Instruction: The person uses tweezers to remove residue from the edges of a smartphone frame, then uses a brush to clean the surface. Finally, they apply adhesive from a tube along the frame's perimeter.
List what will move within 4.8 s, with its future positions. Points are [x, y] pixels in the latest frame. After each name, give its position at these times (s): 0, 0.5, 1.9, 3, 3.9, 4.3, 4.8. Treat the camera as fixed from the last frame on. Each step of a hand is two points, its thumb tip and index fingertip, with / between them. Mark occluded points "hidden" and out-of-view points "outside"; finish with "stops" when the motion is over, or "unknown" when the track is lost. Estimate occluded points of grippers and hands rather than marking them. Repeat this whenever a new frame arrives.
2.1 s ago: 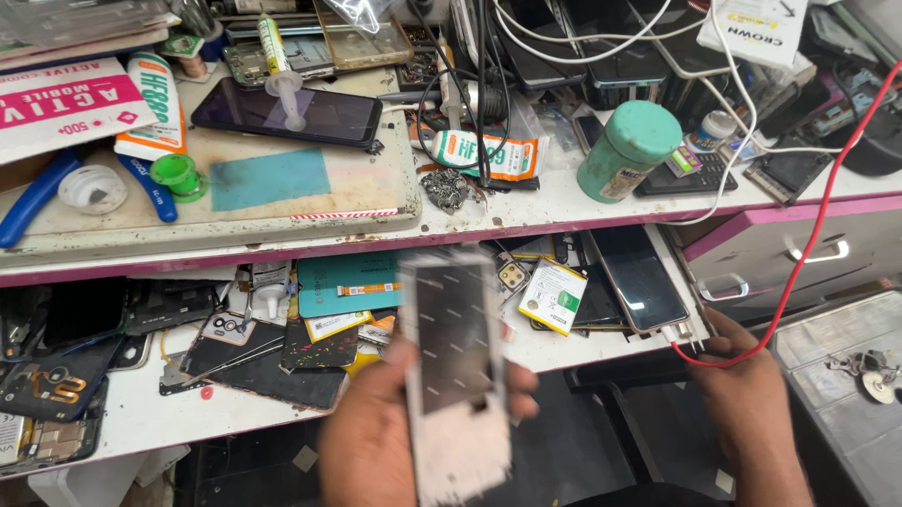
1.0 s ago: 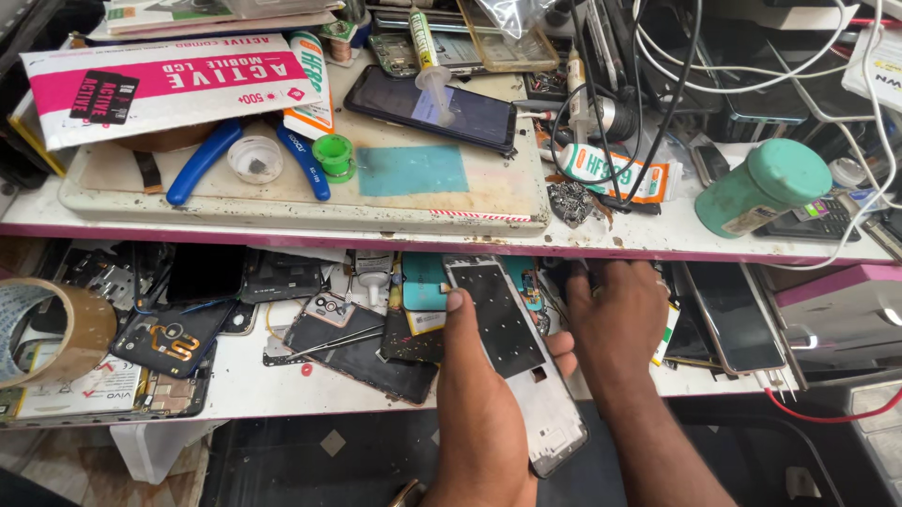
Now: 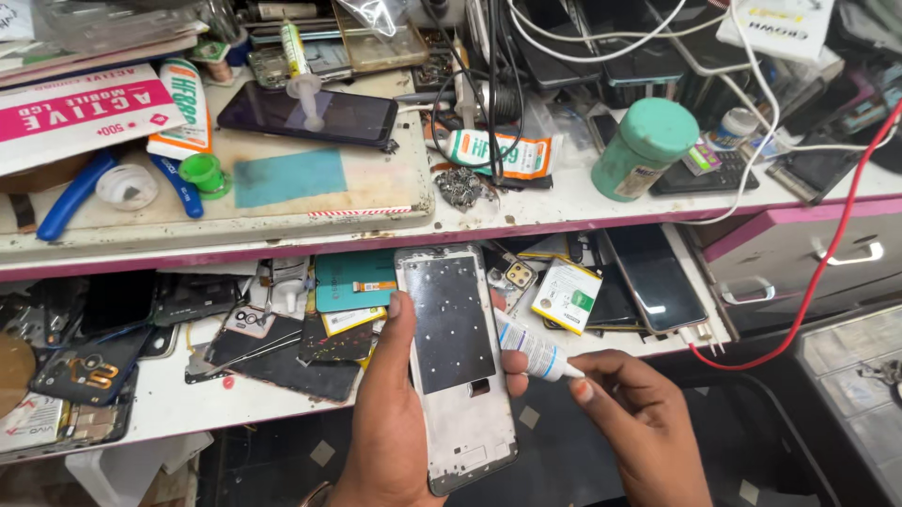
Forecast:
smartphone frame: [455, 366] [438, 370] [409, 363] [445, 375] [397, 359] [405, 361] [407, 361]
white adhesive tube with blue stripe: [533, 349] [519, 356] [487, 338] [512, 354] [483, 326] [489, 329] [494, 330]
left hand: [391, 297]/[482, 296] [371, 302]/[467, 306] [332, 310]/[413, 290] [378, 318]/[461, 301] [305, 304]/[403, 270] [313, 305]/[412, 273] [312, 302]/[417, 270]
right hand: [583, 390]/[575, 374] [556, 391]/[552, 377] [557, 375]/[555, 343] [548, 387]/[551, 384] [592, 373]/[566, 369] [592, 382]/[577, 375] [587, 377]/[592, 370]

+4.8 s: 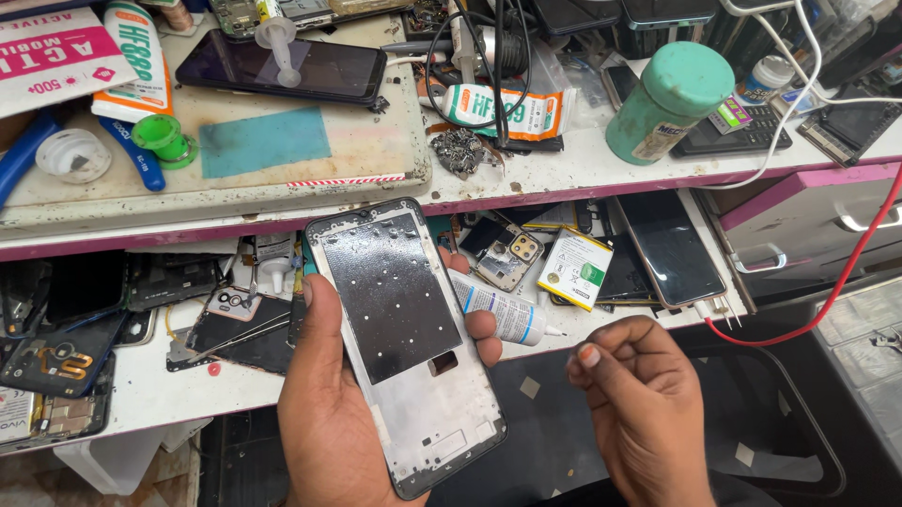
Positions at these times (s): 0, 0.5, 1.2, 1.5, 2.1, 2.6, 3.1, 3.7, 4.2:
smartphone frame: [406, 345] [476, 372] [509, 391] [527, 377] [585, 440] [584, 459] [579, 462] stops
white adhesive tube with blue stripe: [500, 310] [567, 375] [705, 370] [773, 417] [736, 441] [638, 478] [640, 484] [653, 479] [654, 482]
left hand: [299, 284]/[415, 246] [393, 297]/[524, 310] [431, 332]/[554, 342] [503, 372]/[547, 330] outside/[627, 382] outside/[634, 379] outside/[635, 382] outside/[638, 379] outside/[633, 388]
right hand: [595, 353]/[600, 345] [634, 344]/[565, 330] [690, 422]/[627, 356] [761, 409]/[712, 356] [690, 425]/[639, 407] [661, 439]/[645, 460] [669, 455]/[640, 457] [666, 428]/[647, 458] [666, 425]/[652, 462]

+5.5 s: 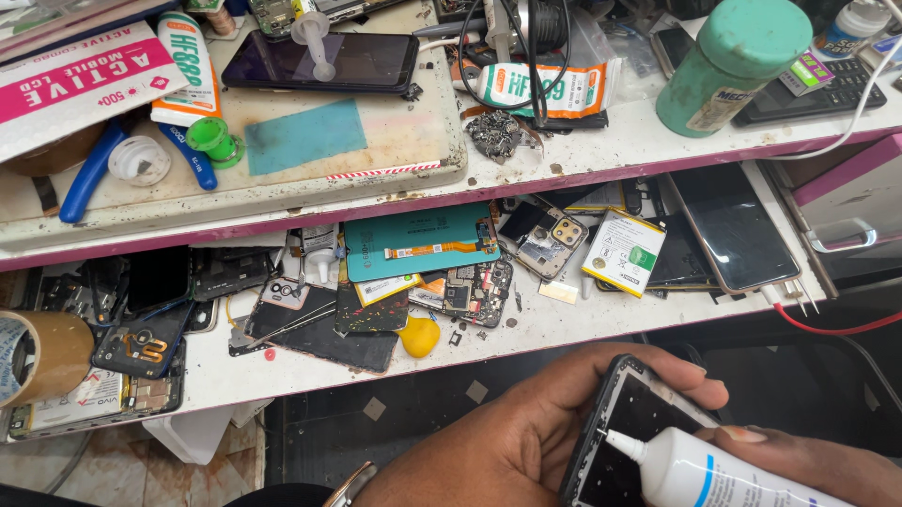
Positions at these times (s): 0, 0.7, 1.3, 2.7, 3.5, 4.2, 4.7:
smartphone frame: [624, 439] [626, 431] [626, 429] [668, 488] [665, 486] [637, 437] [633, 438]
white adhesive tube with blue stripe: [716, 479] [712, 479] [709, 481] [871, 401] outside [760, 480] [747, 475]
left hand: outside/[694, 366] outside/[681, 380] outside/[681, 382] [592, 464]/[693, 464] outside/[679, 414] outside/[673, 347] outside/[669, 350]
right hand: [718, 421]/[684, 445] [717, 424]/[693, 450] [714, 432]/[693, 450] [748, 419]/[824, 348] [898, 408]/[878, 407] [763, 418]/[720, 423] [755, 420]/[698, 442]

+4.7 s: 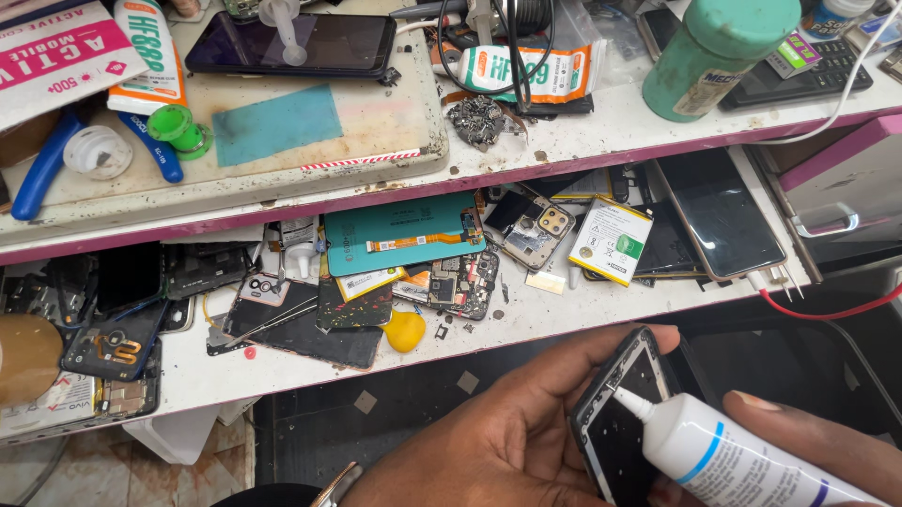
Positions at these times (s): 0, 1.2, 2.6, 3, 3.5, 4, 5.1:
smartphone frame: [622, 430] [619, 429] [622, 399] [624, 399] [622, 401] [616, 403] [603, 417]
white adhesive tube with blue stripe: [733, 458] [720, 463] [672, 445] [670, 447] [669, 451] [671, 453] [713, 424]
left hand: outside/[657, 340] [614, 506]/[661, 340] [594, 480]/[644, 350] [613, 483]/[642, 352] [607, 480]/[647, 339] [615, 493]/[648, 340] [543, 363]/[620, 335]
right hand: [741, 404]/[686, 426] [732, 408]/[686, 448] [686, 398]/[657, 420] [686, 399]/[660, 417] [687, 419]/[647, 426] [712, 398]/[668, 408] [772, 417]/[724, 369]

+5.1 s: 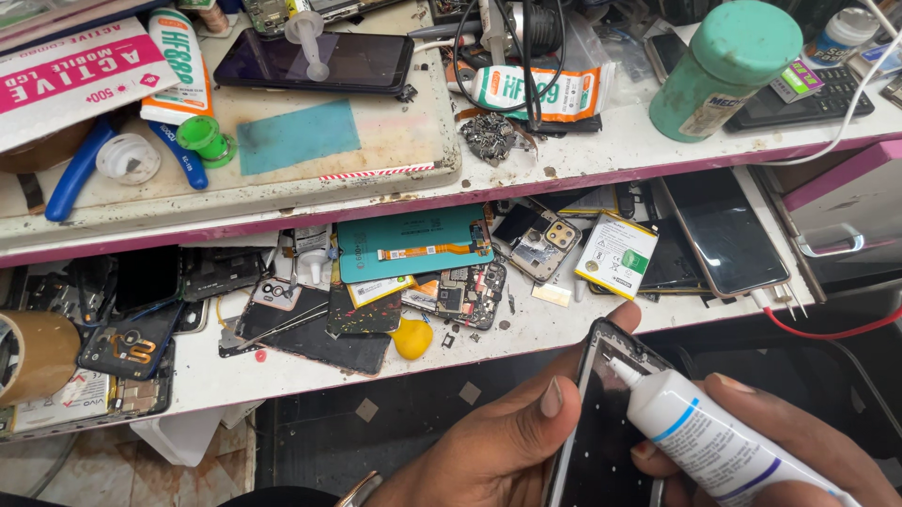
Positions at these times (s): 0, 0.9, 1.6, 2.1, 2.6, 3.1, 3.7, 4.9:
smartphone frame: [606, 430] [601, 432] [598, 432] [592, 435] [590, 430] [581, 414] [586, 409] [589, 413]
white adhesive tube with blue stripe: [716, 442] [716, 438] [716, 439] [712, 444] [696, 463] hidden hidden outside
left hand: [547, 374]/[624, 348] [553, 364]/[643, 351] [553, 355]/[653, 352] [544, 353]/[643, 359] [553, 334]/[651, 367] [568, 319]/[634, 352] [573, 318]/[642, 347] [586, 321]/[648, 363]
right hand: [776, 436]/[727, 387] [766, 423]/[725, 380] [768, 446]/[733, 381] [765, 445]/[718, 387] [746, 453]/[695, 428] [613, 502]/[603, 490] [626, 484]/[611, 484] [627, 480]/[613, 472]

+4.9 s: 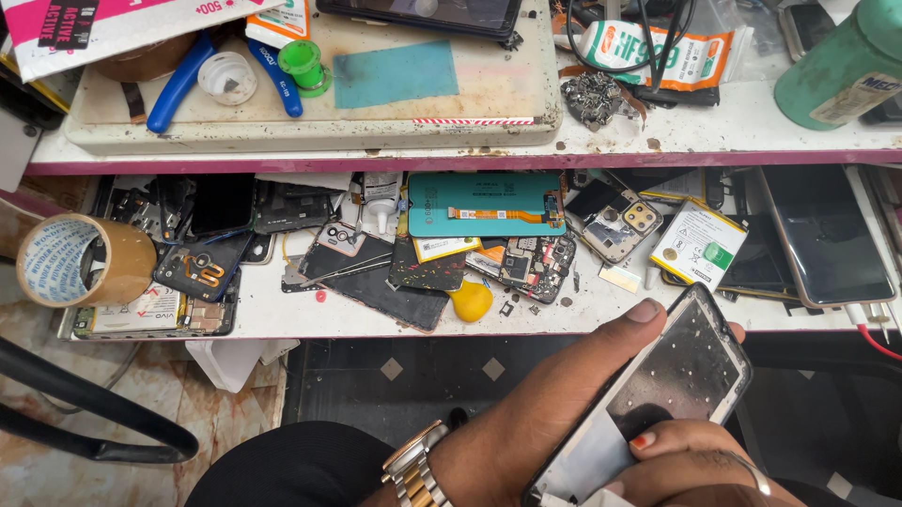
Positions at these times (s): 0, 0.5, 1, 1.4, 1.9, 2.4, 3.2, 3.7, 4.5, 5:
white adhesive tube with blue stripe: [609, 500] [612, 499] [618, 498] [629, 495] [639, 491] [663, 487] [691, 481] [712, 473] [735, 460] [754, 456]
left hand: [657, 311]/[718, 365] [655, 309]/[710, 370] [643, 307]/[701, 371] [652, 310]/[713, 382] [647, 314]/[708, 392] [645, 317]/[700, 391] [648, 313]/[699, 383] [645, 309]/[695, 378] [645, 304]/[712, 366] [646, 304]/[716, 371]
right hand: [663, 480]/[646, 469] [667, 483]/[651, 464] [676, 484]/[660, 457] [691, 482]/[672, 449] [716, 470]/[692, 440] [736, 458]/[703, 433] [760, 469]/[712, 439] [751, 429]/[711, 431] [740, 401]/[722, 414] [763, 396]/[732, 388]

